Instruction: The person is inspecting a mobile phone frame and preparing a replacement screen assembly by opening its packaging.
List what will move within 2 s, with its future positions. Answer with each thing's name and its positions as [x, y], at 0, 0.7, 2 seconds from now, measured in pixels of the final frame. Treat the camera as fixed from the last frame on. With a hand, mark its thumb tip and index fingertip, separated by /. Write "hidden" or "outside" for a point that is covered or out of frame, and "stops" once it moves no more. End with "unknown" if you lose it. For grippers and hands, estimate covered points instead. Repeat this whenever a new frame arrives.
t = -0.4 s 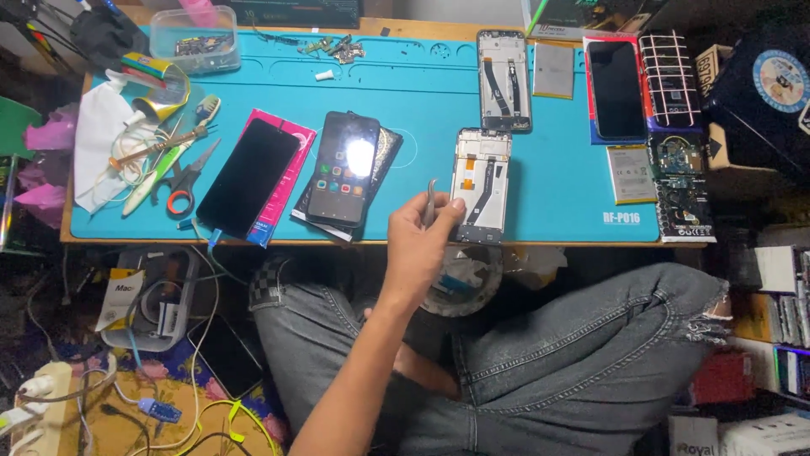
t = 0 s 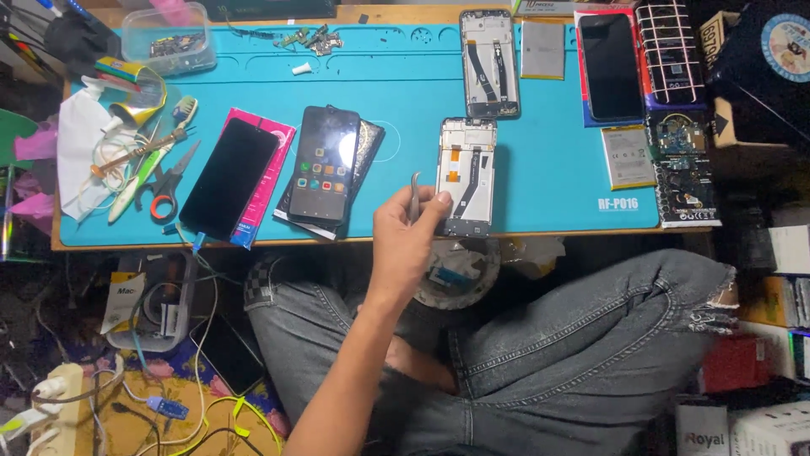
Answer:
phone screen frame with orange flex connector: [464, 177] [467, 180] [508, 188]
metal tweezers: [414, 198] [415, 200] [500, 178]
left hand: [452, 194]/[451, 197] [454, 199]/[451, 200] [517, 182]/[516, 176]
right hand: [642, 392]/[640, 380] outside [533, 132]/[486, 154]

